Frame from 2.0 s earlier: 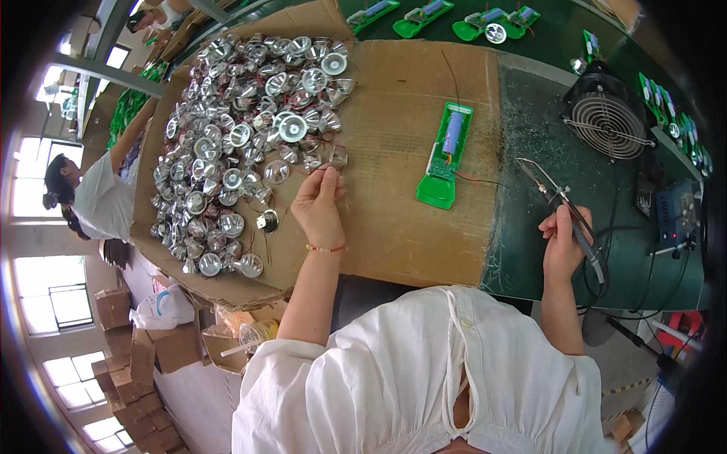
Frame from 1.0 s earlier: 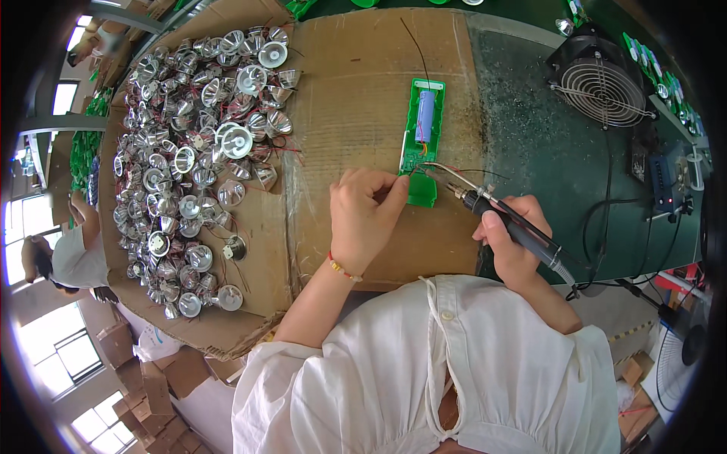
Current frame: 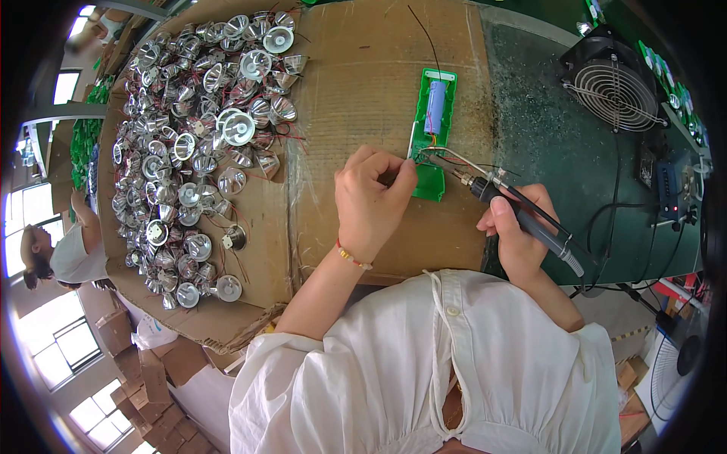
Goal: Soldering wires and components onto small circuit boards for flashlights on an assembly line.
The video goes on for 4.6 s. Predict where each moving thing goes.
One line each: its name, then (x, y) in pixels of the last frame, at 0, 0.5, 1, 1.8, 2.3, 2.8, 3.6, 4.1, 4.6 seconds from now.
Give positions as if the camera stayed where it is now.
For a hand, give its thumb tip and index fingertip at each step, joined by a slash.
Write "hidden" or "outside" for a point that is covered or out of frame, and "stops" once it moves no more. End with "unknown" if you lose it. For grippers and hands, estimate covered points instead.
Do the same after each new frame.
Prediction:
soldering iron with solder feed tube: (517, 212) (527, 212) (564, 221) (549, 223) (563, 209) (571, 207) (528, 218) (537, 222) (548, 229)
green flashlight housing with battery: outside outside outside outside (447, 81) (446, 124) stops
silver LED reflector with wires: hidden hidden hidden hidden hidden hidden (365, 134) (364, 131) (404, 200)
left hand: (408, 164)/(403, 171) (406, 162)/(402, 171) (387, 173)/(382, 175) outside (414, 115)/(403, 117) (268, 78)/(258, 78) (429, 162)/(422, 165) (428, 162)/(422, 166) (348, 151)/(347, 146)
right hand: (493, 201)/(503, 197) (517, 197)/(518, 198) (549, 205)/(553, 203) (526, 205)/(537, 204) (548, 190)/(551, 191) (555, 185)/(557, 187) (504, 208)/(516, 204) (515, 207)/(524, 204) (525, 212)/(534, 208)

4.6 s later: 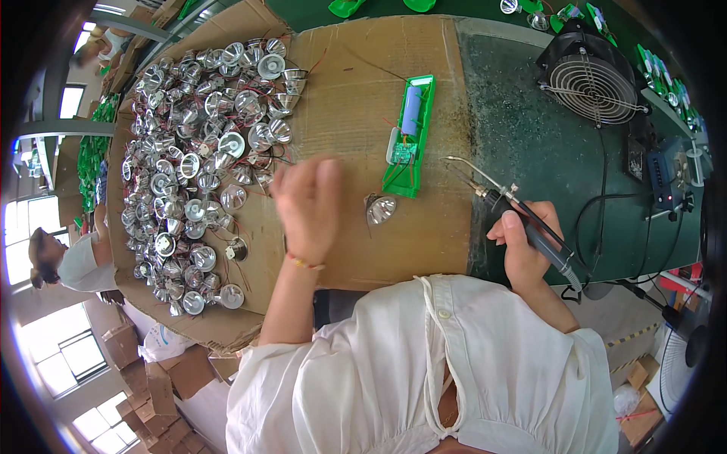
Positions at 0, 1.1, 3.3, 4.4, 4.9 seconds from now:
soldering iron with solder feed tube: (530, 229) (503, 208) (553, 212) (524, 209) (502, 224)
green flashlight housing with battery: (409, 136) (409, 136) (459, 87) outside outside
green flashlight housing with battery: (346, 7) (346, 7) (346, 7) (401, 59) (407, 70)
silver LED reflector with wires: (381, 209) (381, 209) (441, 142) (541, 16) hidden
left hand: (336, 167)/(336, 162) (402, 168)/(392, 171) (425, 118)/(415, 126) (446, 53)/outside (631, 228)/(628, 176)
right hand: (506, 214)/(515, 210) (479, 198)/(489, 198) (535, 198)/(541, 199) (500, 177)/(506, 179) (465, 173)/(465, 159)

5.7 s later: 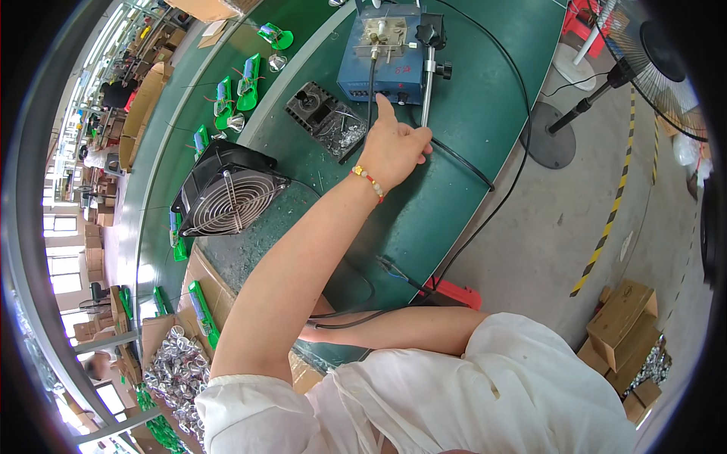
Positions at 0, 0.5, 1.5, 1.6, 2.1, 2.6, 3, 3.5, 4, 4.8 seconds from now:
soldering iron with solder feed tube: (312, 322) (305, 323) (298, 299) (298, 301) (294, 305) (278, 309) (268, 310) (267, 309) (275, 311) (320, 300)
green flashlight housing with battery: (178, 235) (178, 235) (178, 235) (178, 235) (178, 235) (178, 235) (178, 235) (178, 235) (178, 235) (194, 187)
left hand: (428, 133)/(373, 104) (421, 127)/(375, 105) (195, 313)/(183, 304) (201, 313)/(186, 297) (463, 214)/(436, 167) (439, 144)/(419, 119) (430, 142)/(420, 112) (433, 139)/(421, 111) (430, 191)/(418, 159) (208, 202)/(190, 185)
right hand: (271, 321)/(272, 308) (271, 320)/(274, 307) (275, 304)/(282, 296) (275, 305)/(281, 298) (268, 311)/(273, 299) (262, 314)/(270, 304) (259, 317)/(265, 309) (260, 316)/(264, 308) (262, 315)/(270, 307) (298, 303)/(299, 292)

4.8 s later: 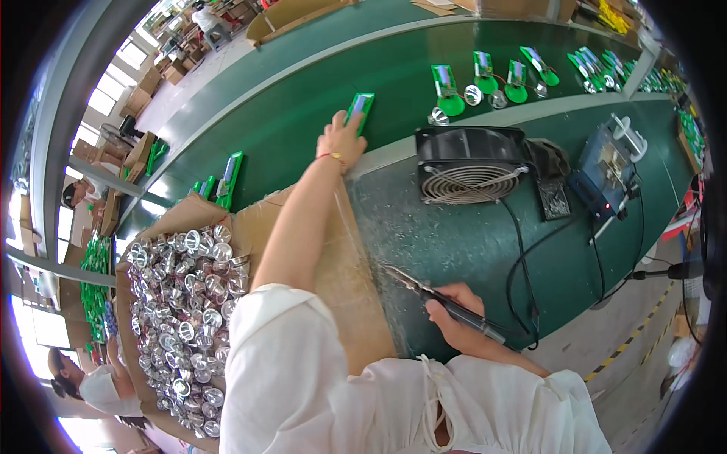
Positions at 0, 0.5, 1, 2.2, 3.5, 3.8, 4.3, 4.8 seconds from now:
soldering iron with solder feed tube: (457, 311) (470, 297) (486, 318) (428, 337) (435, 338) (431, 334) (424, 329) (436, 330)
green flashlight housing with battery: (358, 115) (353, 279) stops
silver LED reflector with wires: hidden (262, 331) (274, 325) (361, 345) stops
left hand: (363, 140)/(356, 110) (360, 328)/(346, 300) (269, 314)/(262, 307) (341, 321)/(338, 320) (343, 321)/(339, 322) (341, 318)/(338, 320) (342, 313)/(338, 318) (340, 311)/(338, 318)
right hand: (430, 301)/(437, 292) (446, 291)/(452, 281) (466, 309)/(470, 306) (402, 333)/(415, 325) (411, 332)/(419, 322) (407, 331)/(416, 323) (402, 324)/(411, 319) (414, 324)/(422, 318)

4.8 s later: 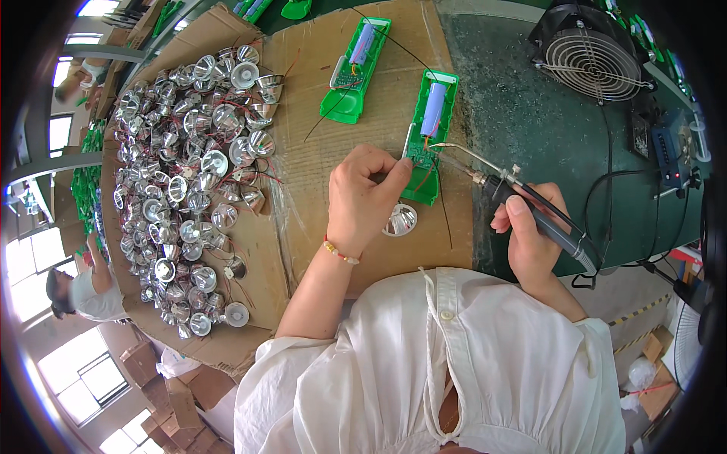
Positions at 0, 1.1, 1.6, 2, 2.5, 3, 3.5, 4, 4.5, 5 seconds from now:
soldering iron with solder feed tube: (534, 216) (559, 205) (550, 210) (536, 201) (522, 196) (551, 205) (562, 201) (565, 198) (562, 209) (543, 236)
green flashlight housing with battery: (356, 70) (356, 70) (356, 70) (356, 70) (356, 70) (356, 70) (356, 70) (368, 60) (406, 136) (406, 136)
green flashlight housing with battery: (429, 136) (429, 136) (431, 118) (436, 118) (437, 118) (437, 118) (452, 32) outside outside hidden
silver LED reflector with wires: (400, 220) (400, 220) (412, 205) (408, 198) (408, 198) (408, 198) (443, 92) outside stops
left hand: (404, 165)/(396, 174) (405, 168)/(398, 162) (415, 164)/(411, 157) (402, 157)/(396, 156) (409, 155)/(404, 155) (407, 154)/(400, 154) (425, 59)/(421, 62) (377, 96)/(356, 47) (276, 175)/(273, 157) (375, 185)/(372, 182)
right hand: (510, 200)/(516, 196) (542, 190)/(545, 185) (532, 194)/(537, 192) (509, 190)/(518, 184) (499, 187)/(507, 182) (530, 188)/(538, 187) (543, 181)/(548, 181) (545, 177)/(546, 174) (547, 192)/(547, 187) (521, 220)/(528, 212)

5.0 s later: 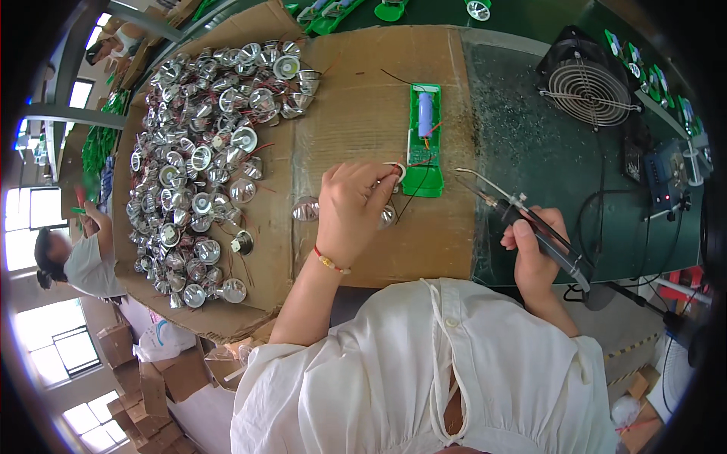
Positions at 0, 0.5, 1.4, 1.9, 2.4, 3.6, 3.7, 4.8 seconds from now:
soldering iron with solder feed tube: (538, 237) (527, 220) (528, 218) (533, 223) (539, 225) (530, 219) (530, 219) (516, 210)
silver LED reflector with wires: (391, 174) (386, 178) hidden hidden (388, 167) (375, 172) (377, 174) (389, 188)
silver LED reflector with wires: (385, 216) (306, 226) stops
left hand: (391, 178)/(389, 176) (398, 156)/(394, 159) (417, 180)/(412, 181) (416, 182)/(412, 168) (312, 190)/(291, 142) (389, 199)/(387, 195) (389, 200)/(386, 195) (412, 176)/(405, 180)
right hand: (519, 221)/(525, 216) (502, 205)/(509, 202) (504, 203)/(511, 201) (512, 207)/(519, 206) (515, 206)/(522, 204) (509, 204)/(516, 203) (509, 204)/(516, 202) (490, 195)/(497, 195)

